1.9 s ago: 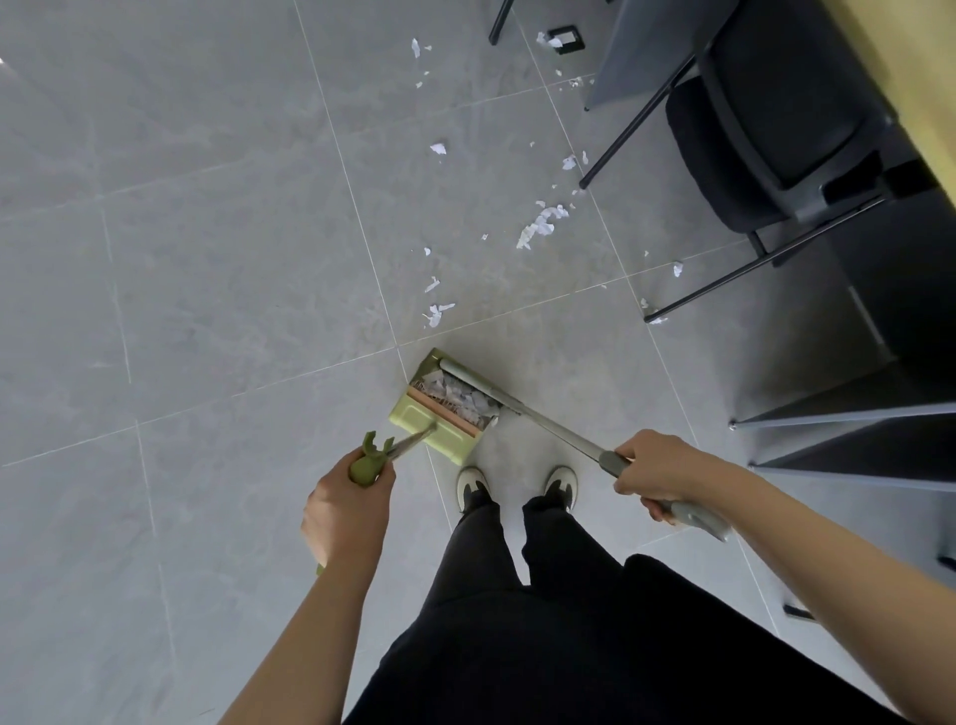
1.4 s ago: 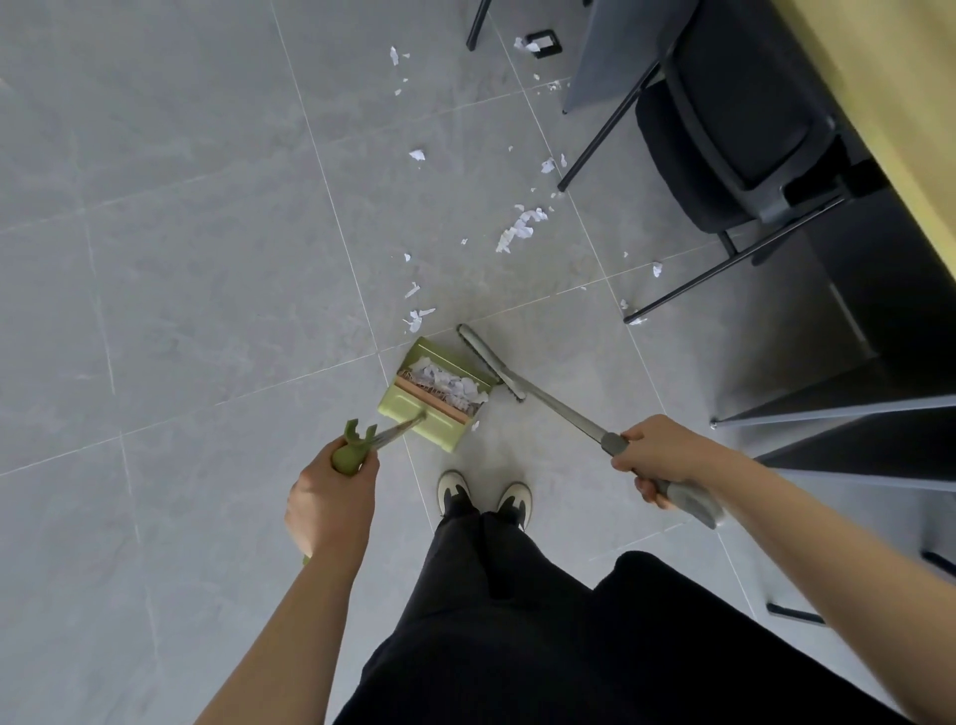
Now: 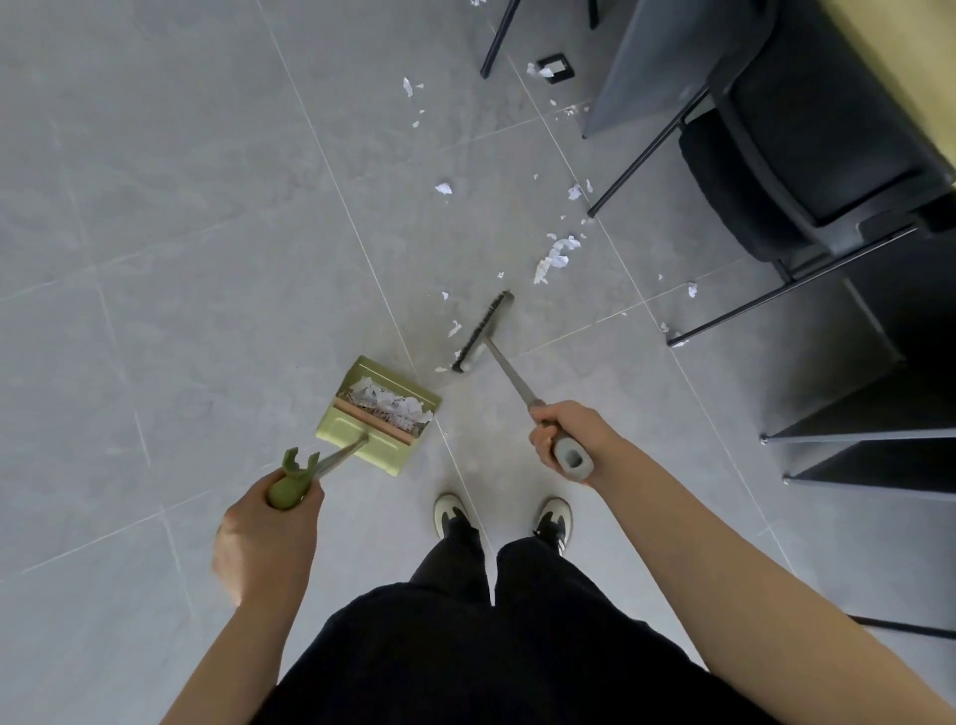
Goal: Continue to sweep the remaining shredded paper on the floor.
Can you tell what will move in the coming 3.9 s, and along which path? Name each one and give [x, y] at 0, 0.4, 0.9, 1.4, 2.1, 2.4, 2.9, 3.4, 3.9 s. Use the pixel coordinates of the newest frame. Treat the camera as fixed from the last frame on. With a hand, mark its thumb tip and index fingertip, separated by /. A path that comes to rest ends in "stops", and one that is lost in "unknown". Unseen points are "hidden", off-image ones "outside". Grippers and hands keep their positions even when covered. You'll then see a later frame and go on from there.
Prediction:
green long-handled dustpan: [376, 420] [436, 372] [540, 268] [589, 199] [586, 186] [583, 191] [577, 210] [505, 224] [362, 241]
grey broom: [508, 369] [613, 333] [727, 249] [764, 218] [737, 191] [755, 187] [730, 230] [646, 269] [507, 267]
left hand: [307, 478]/[309, 494] [348, 423]/[347, 442] [465, 310]/[465, 321] [528, 231]/[521, 240] [525, 217]/[516, 229] [525, 220]/[517, 229] [512, 247]/[507, 255] [422, 267]/[419, 272] [289, 286]/[286, 292]
right hand: [530, 417]/[535, 413] [620, 388]/[627, 382] [726, 301]/[734, 295] [769, 261]/[765, 260] [760, 210]/[763, 200] [775, 219]/[778, 210] [770, 281]/[765, 280] [676, 321]/[674, 318] [528, 293]/[534, 288]

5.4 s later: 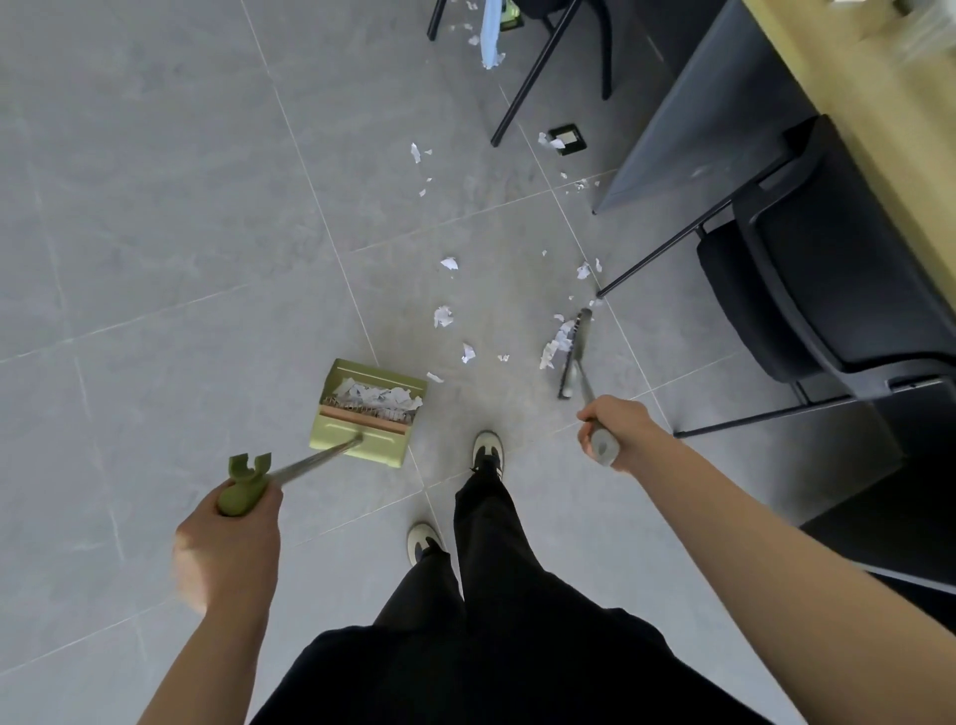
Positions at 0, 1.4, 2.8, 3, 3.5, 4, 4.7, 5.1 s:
green long-handled dustpan: [367, 417] [454, 263] [360, 270] [318, 275] [271, 267] [286, 257] [273, 296] [272, 319]
grey broom: [581, 377] [626, 215] [526, 251] [483, 279] [429, 241] [449, 195] [422, 279] [443, 288]
pile of shredded white paper: [557, 342] [453, 321] [453, 321] [453, 321] [453, 321] [453, 321] [402, 305] [361, 286]
left hand: [264, 487]/[262, 498] [371, 322]/[367, 338] [258, 327]/[250, 340] [220, 320]/[213, 324] [168, 310]/[162, 318] [182, 304]/[175, 311] [178, 328]/[173, 342] [174, 339]/[173, 348]
right hand: [585, 424]/[593, 415] [635, 262]/[640, 251] [547, 312]/[549, 309] [494, 338]/[497, 336] [441, 292]/[444, 287] [479, 242]/[479, 235] [479, 328]/[480, 332] [479, 349]/[484, 347]

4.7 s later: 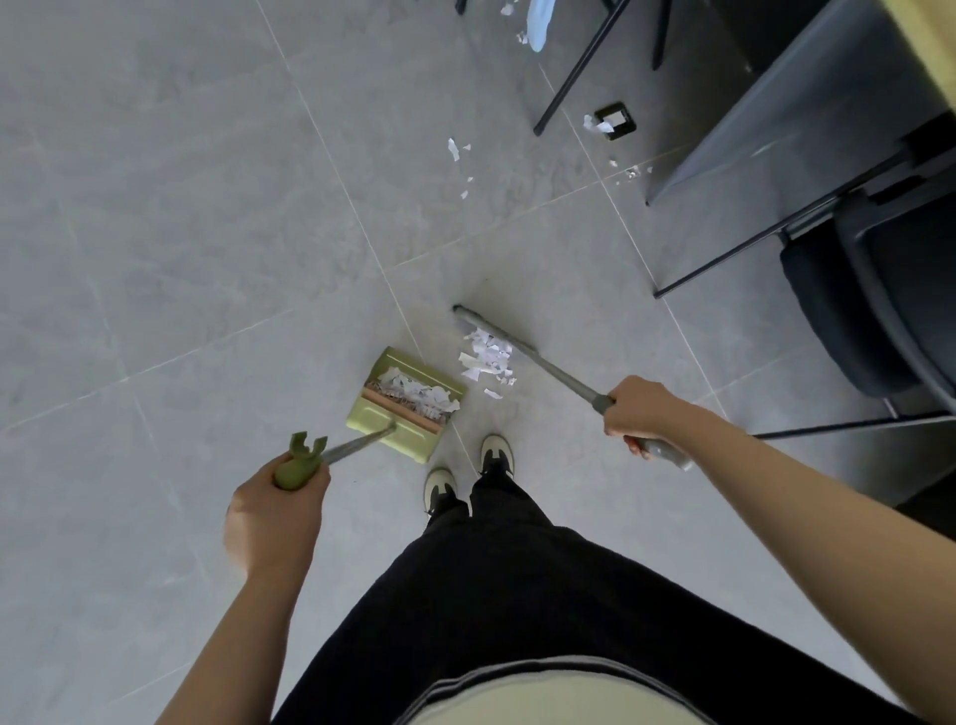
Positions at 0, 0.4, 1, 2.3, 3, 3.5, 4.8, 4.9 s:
green long-handled dustpan: [403, 408] [401, 430] [392, 419] [417, 365] [411, 292] [347, 149] outside outside
grey broom: [545, 365] [568, 373] [517, 410] [547, 374] [531, 351] [469, 176] [687, 6] [687, 1]
pile of shredded white paper: [488, 356] [476, 371] [460, 372] [434, 346] [417, 282] [372, 168] [477, 34] [481, 28]
left hand: [318, 459]/[316, 477] [312, 467]/[311, 477] [319, 442]/[320, 449] [340, 410]/[339, 417] [317, 342]/[312, 354] [250, 192]/[244, 200] [387, 9]/[374, 21] [393, 5]/[380, 17]
right hand: [620, 424]/[616, 423] [618, 444]/[621, 439] [570, 488]/[568, 481] [610, 459]/[608, 452] [546, 390]/[543, 384] [480, 216]/[488, 213] [692, 44]/[700, 25] [692, 37]/[699, 18]

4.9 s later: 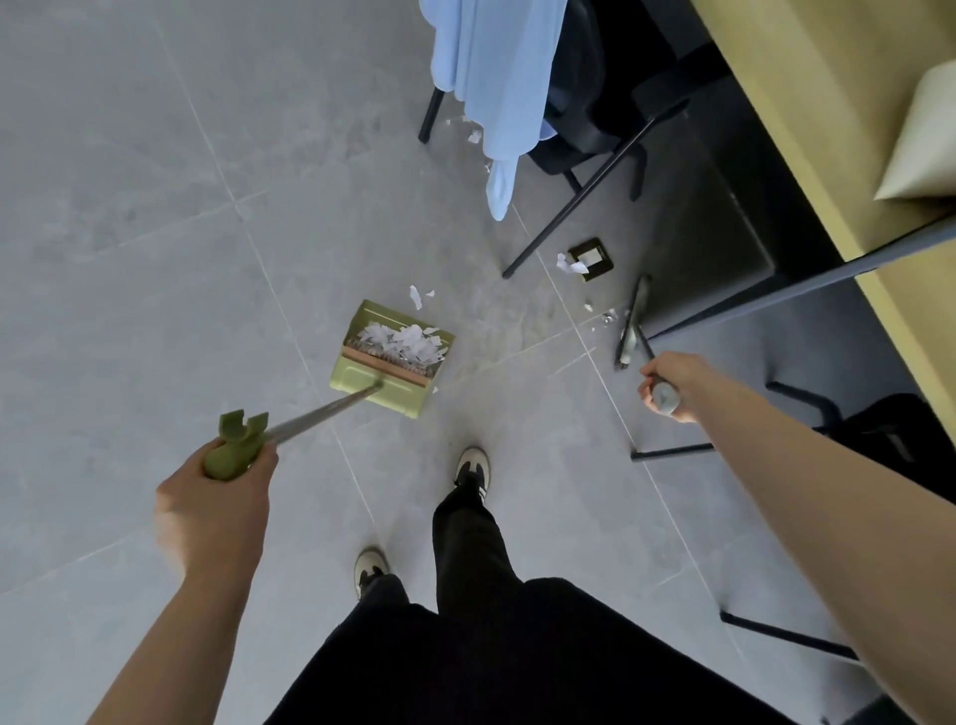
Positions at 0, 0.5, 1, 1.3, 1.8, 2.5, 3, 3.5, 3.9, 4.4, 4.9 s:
green long-handled dustpan: [390, 363] [393, 348] [403, 335] [423, 314] [430, 305] [353, 321] [230, 343] [167, 360] [131, 357] [89, 332] [47, 333]
grey broom: [642, 341] [607, 336] [620, 314] [663, 288] [637, 266] [541, 318] [408, 356] [415, 365] [306, 366] [270, 302] [245, 320]
pile of shredded white paper: [403, 344] [408, 331] [419, 316] [437, 298] [443, 290] [368, 304] [248, 327] [185, 341] [148, 337] [105, 309] [62, 310]
left hand: [262, 448]/[248, 454] [279, 422]/[267, 425] [284, 398]/[271, 397] [305, 384]/[292, 393] [318, 376]/[301, 384] [224, 389]/[214, 393] [109, 392]/[97, 395] [44, 420]/[29, 426] [9, 420]/[2, 422] outside outside
right hand: [649, 381]/[655, 371] [622, 397]/[619, 390] [655, 356]/[658, 344] [674, 330]/[675, 323] [653, 314]/[652, 305] [572, 384]/[571, 374] [479, 412]/[478, 406] [434, 415]/[429, 403] [309, 401]/[303, 382] [288, 341]/[286, 329] [238, 365]/[232, 348]

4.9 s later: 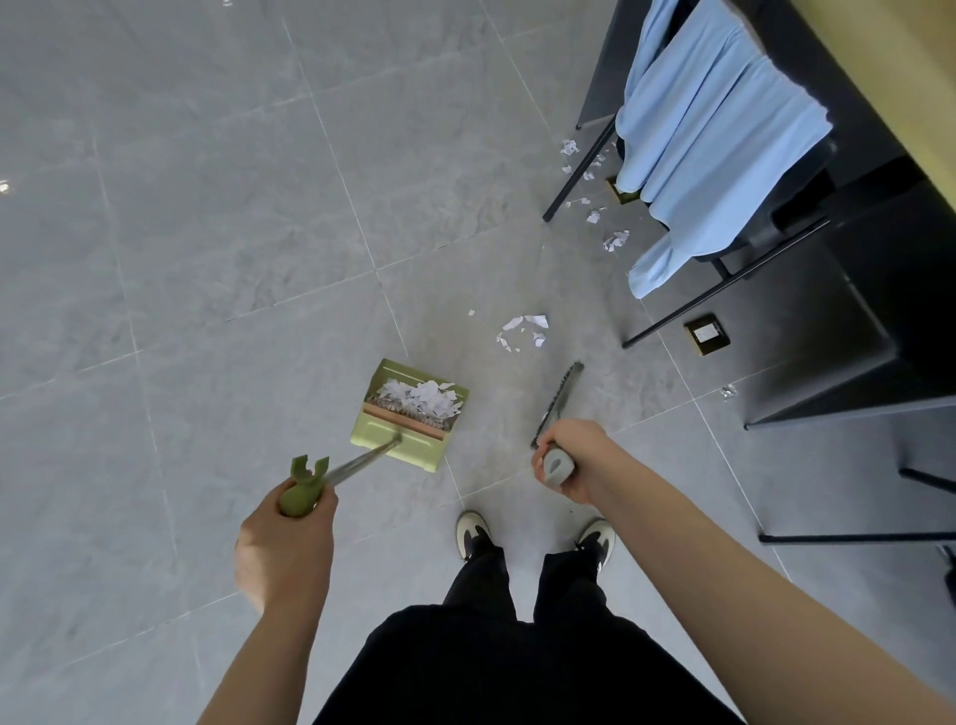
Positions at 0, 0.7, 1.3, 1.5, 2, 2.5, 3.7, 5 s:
green long-handled dustpan: [408, 419] [404, 392] [436, 300] [433, 286] [416, 275] [387, 261] [356, 100] outside
grey broom: [557, 413] [542, 347] [576, 266] [563, 257] [485, 285] [454, 281] [489, 123] [506, 69]
pile of shredded white paper: [420, 399] [417, 375] [449, 288] [448, 276] [432, 263] [396, 251] [366, 89] outside
left hand: [321, 484]/[319, 493] [320, 448]/[318, 450] [364, 332]/[365, 336] [368, 314]/[370, 321] [358, 285]/[361, 291] [334, 290]/[335, 289] [300, 135]/[299, 143] outside
right hand: [547, 453]/[547, 438] [562, 378]/[569, 370] [600, 311]/[601, 300] [587, 305]/[589, 300] [536, 338]/[533, 342] [512, 327]/[510, 330] [518, 173]/[520, 168] [503, 113]/[501, 108]

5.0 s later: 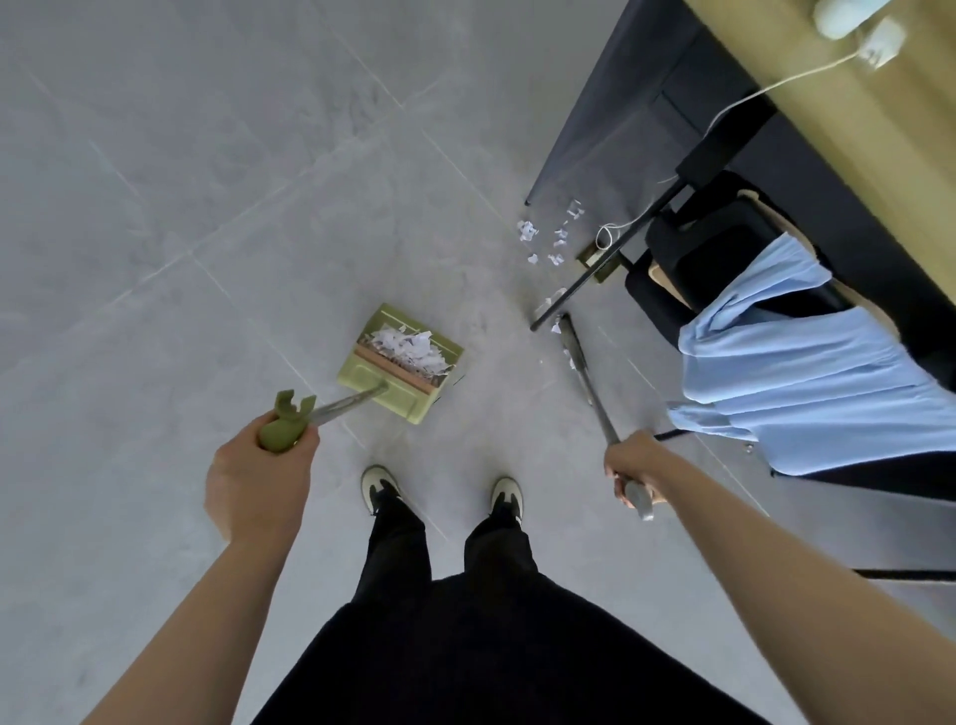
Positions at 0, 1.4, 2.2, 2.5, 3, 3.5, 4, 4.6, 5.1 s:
green long-handled dustpan: [399, 366] [337, 182] [438, 32] [438, 29] [381, 44] [331, 36] [359, 38] [332, 65] [278, 73]
grey broom: [590, 389] [549, 144] [607, 65] [586, 90] [516, 139] [482, 144] [560, 158] [498, 160] [425, 164]
pile of shredded white paper: [411, 351] [348, 166] [447, 19] [448, 16] [394, 33] [346, 26] [373, 28] [347, 56] [297, 66]
crumpled white paper scraps: [550, 242] [550, 242] [550, 242] [552, 144] [506, 152] [446, 195] [446, 195] [446, 195] [408, 194]
left hand: [308, 420]/[304, 429] [248, 226]/[240, 232] [341, 58]/[329, 57] [338, 50]/[325, 50] [270, 53]/[261, 54] [229, 36]/[213, 42] [245, 37]/[231, 47] [220, 45]/[204, 62] [170, 55]/[155, 62]
right hand: [623, 473]/[618, 470] [563, 181]/[579, 169] [612, 110]/[618, 99] [586, 139]/[592, 128] [512, 196]/[515, 191] [483, 208]/[482, 213] [557, 209]/[560, 215] [490, 211]/[496, 209] [425, 227]/[431, 226]

